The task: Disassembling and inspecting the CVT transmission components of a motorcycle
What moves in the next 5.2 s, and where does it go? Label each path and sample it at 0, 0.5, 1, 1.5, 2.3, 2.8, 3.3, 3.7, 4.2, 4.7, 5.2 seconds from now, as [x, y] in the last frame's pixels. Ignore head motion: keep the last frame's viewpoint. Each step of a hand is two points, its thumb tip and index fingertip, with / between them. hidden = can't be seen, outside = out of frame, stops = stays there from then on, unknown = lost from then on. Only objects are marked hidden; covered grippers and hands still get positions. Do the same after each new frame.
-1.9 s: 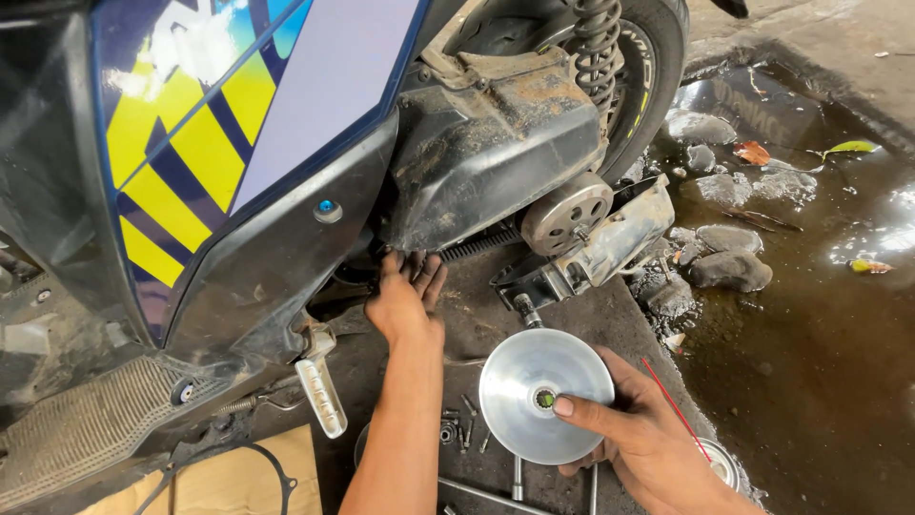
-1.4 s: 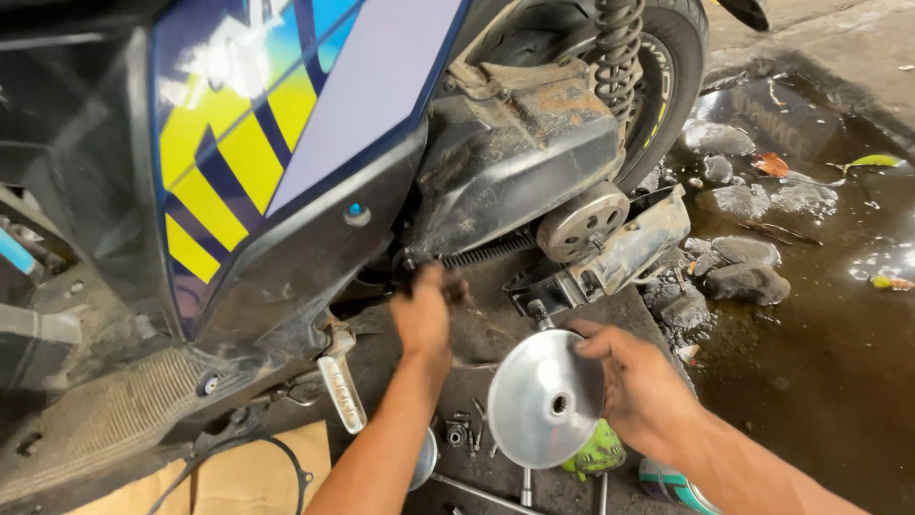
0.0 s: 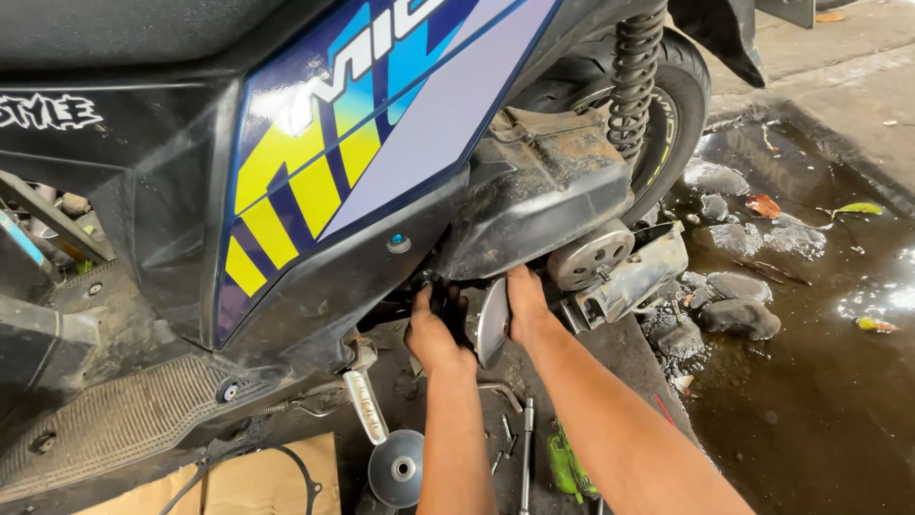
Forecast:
silver pulley face with yellow fins: [490, 320] [502, 324] [501, 324] [508, 330] [512, 324] [518, 328] [521, 329] [539, 335] [535, 331] [528, 350] [519, 360]
thin metal washer: hidden hidden hidden hidden hidden hidden hidden [411, 448] [484, 409] hidden hidden
left hand: [432, 283]/[437, 284] [428, 276]/[433, 288] [418, 278]/[428, 296] [417, 278]/[423, 295] [417, 279]/[428, 296] [422, 304]/[440, 316] [404, 442]/[400, 436] [422, 452]/[416, 442] [485, 422]/[485, 423] [457, 442]/[446, 421] [164, 417]/[170, 425]
right hand: [460, 266]/[496, 281] [491, 250]/[519, 270] [495, 251]/[516, 269] [500, 247]/[513, 265] [503, 246]/[506, 262] [499, 246]/[495, 262] [505, 262]/[499, 277] [521, 275]/[512, 292] [524, 273]/[518, 278] [493, 273]/[520, 282] [483, 284]/[491, 319]

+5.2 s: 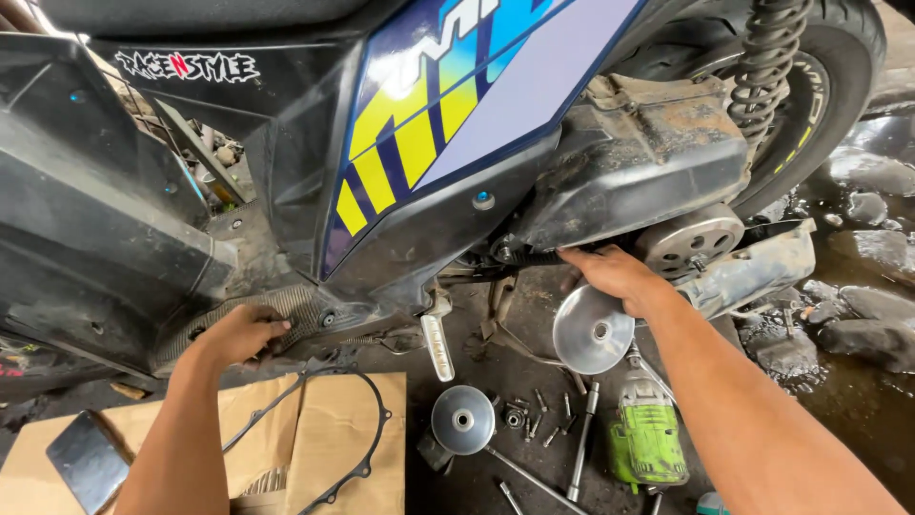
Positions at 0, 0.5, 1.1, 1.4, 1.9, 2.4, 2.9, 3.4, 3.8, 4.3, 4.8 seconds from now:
silver pulley face with yellow fins: [593, 329] [571, 319] [560, 318] [539, 308] [525, 304] [501, 286] [507, 263] [505, 259] [499, 257] [503, 256] [515, 295]
black toothed drive belt: [540, 259] [540, 257] [535, 253] [539, 253] [545, 253] [551, 253] [565, 251] [581, 250] [595, 248] stops
left hand: [282, 324]/[286, 332] [382, 448]/[381, 451] [520, 280]/[607, 319] [495, 298]/[561, 285] [487, 297]/[532, 278] [475, 280]/[490, 273] [503, 250]/[477, 270] [507, 238]/[460, 265] [526, 242]/[486, 257] [544, 244]/[462, 258] [516, 282]/[485, 280]
right hand: [567, 248]/[570, 285] [556, 243]/[551, 274] [548, 243]/[557, 245] [540, 265]/[542, 257] [529, 287]/[540, 270] [575, 208]/[587, 254] [579, 224]/[588, 243] [571, 233]/[590, 259] [648, 248]/[673, 255] [740, 192]/[741, 186] [718, 199]/[738, 177]

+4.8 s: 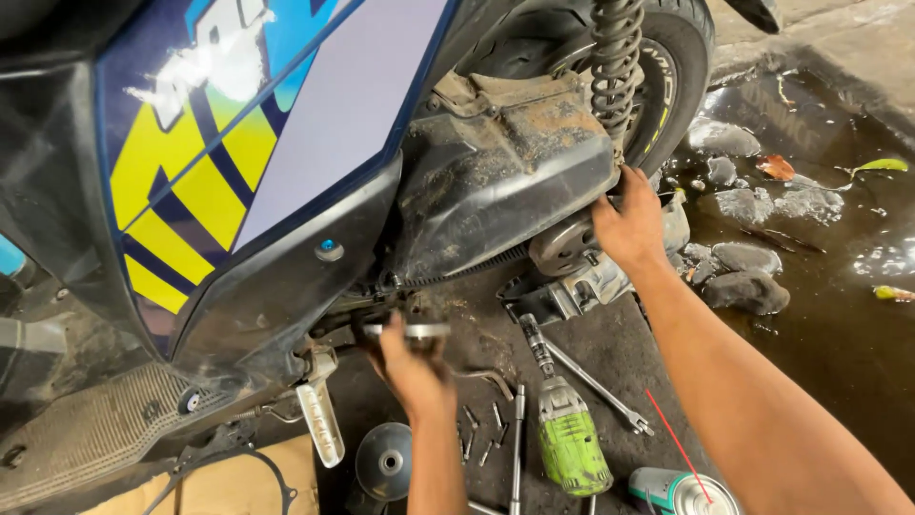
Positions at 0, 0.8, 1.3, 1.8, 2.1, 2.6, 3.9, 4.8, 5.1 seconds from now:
silver pulley face with yellow fins: [407, 330] hidden hidden hidden hidden hidden hidden [464, 499] [464, 499]
black toothed drive belt: [483, 265] hidden hidden hidden hidden hidden hidden [429, 282] [416, 284]
left hand: [404, 320]/[374, 318] [477, 448]/[470, 454] [526, 230]/[507, 219] [521, 238]/[489, 223] [519, 241]/[491, 224] [516, 239]/[489, 226] [523, 235]/[494, 227] [361, 287]/[359, 302] [357, 291]/[351, 299]
right hand: [592, 196]/[607, 171] [595, 183]/[588, 177] [606, 182]/[598, 185] [608, 193]/[597, 187] [607, 187]/[598, 197] [609, 190]/[602, 199] [612, 198]/[604, 187] [468, 236]/[488, 284] [468, 237]/[480, 258]

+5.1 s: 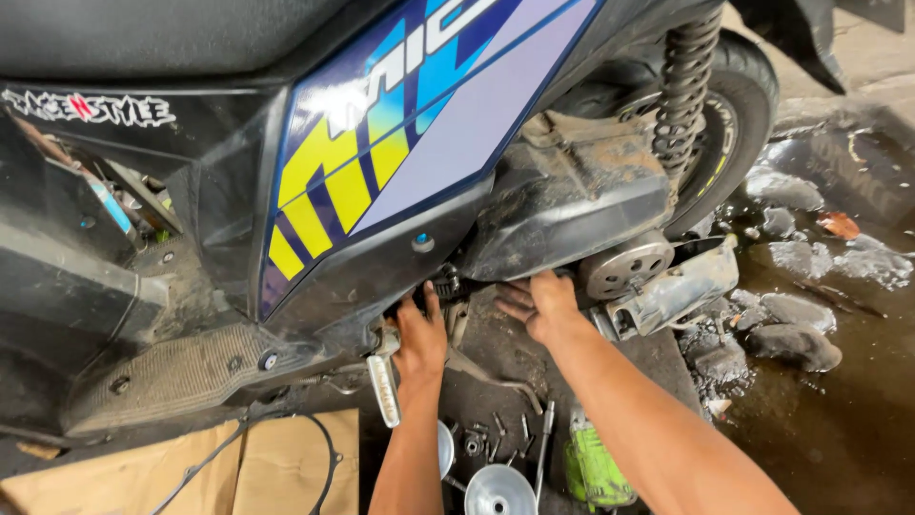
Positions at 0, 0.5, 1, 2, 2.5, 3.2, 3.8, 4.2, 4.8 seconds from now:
silver pulley face with yellow fins: [500, 494] [500, 494] [461, 366] [462, 327] [448, 293] [450, 282] [447, 275] [453, 276] [445, 279]
black toothed drive belt: [479, 286] [474, 282] [457, 283] hidden hidden hidden hidden hidden [525, 287]
left hand: [426, 286]/[417, 293] [501, 496]/[493, 451] [450, 362]/[444, 361] [434, 359]/[454, 320] [461, 287]/[425, 317] [495, 278]/[427, 284] [486, 271]/[420, 283] [487, 275]/[427, 282] [483, 279]/[417, 286]
right hand: [530, 250]/[535, 272] [523, 262]/[510, 257] [524, 260]/[511, 259] [524, 257]/[513, 255] [521, 260]/[511, 258] [530, 255]/[527, 265] [530, 255]/[533, 272] [539, 256]/[547, 277] [533, 391]/[540, 369]

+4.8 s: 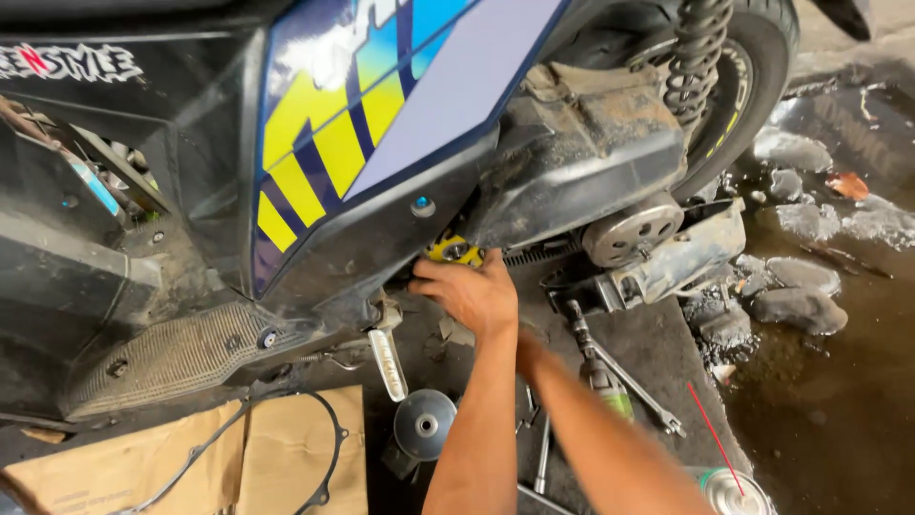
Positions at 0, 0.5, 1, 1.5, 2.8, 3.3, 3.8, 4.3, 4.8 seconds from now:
left hand: [492, 254]/[424, 262] [502, 257]/[437, 265] [498, 264]/[427, 265] [483, 277]/[426, 267] [443, 263]/[419, 261] [448, 267]/[422, 266] [439, 273]/[431, 263] [465, 288]/[442, 267] [462, 270]/[461, 257]
right hand: [543, 367]/[549, 345] [510, 453]/[513, 431] [507, 402]/[491, 380] [473, 289]/[486, 277] [485, 312]/[483, 332] [477, 291]/[480, 285] [476, 261]/[478, 266] [472, 261]/[506, 257] [518, 252]/[519, 279]

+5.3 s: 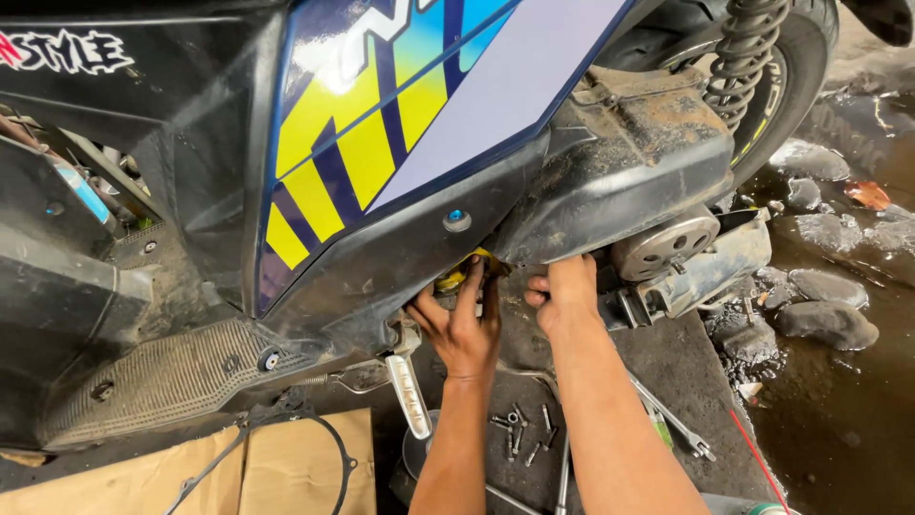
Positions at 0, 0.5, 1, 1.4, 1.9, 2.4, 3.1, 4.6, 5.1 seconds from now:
black toothed drive belt: [526, 269] [526, 267] [560, 264] [560, 264] [535, 260] [526, 263] [563, 262] stops
left hand: [484, 274]/[479, 261] [485, 272]/[488, 252] [483, 284]/[482, 258] [488, 278]/[484, 255] [467, 273]/[482, 250] [432, 275]/[480, 253] [484, 287]/[487, 257] [475, 276]/[488, 251] [491, 270]/[489, 252]
right hand: [549, 238]/[550, 252] [555, 244]/[544, 261] [552, 320]/[546, 311] [539, 293]/[537, 289] [548, 220]/[545, 252] [533, 221]/[531, 243] [548, 286]/[543, 281] [505, 321]/[504, 312] [525, 429]/[520, 411]

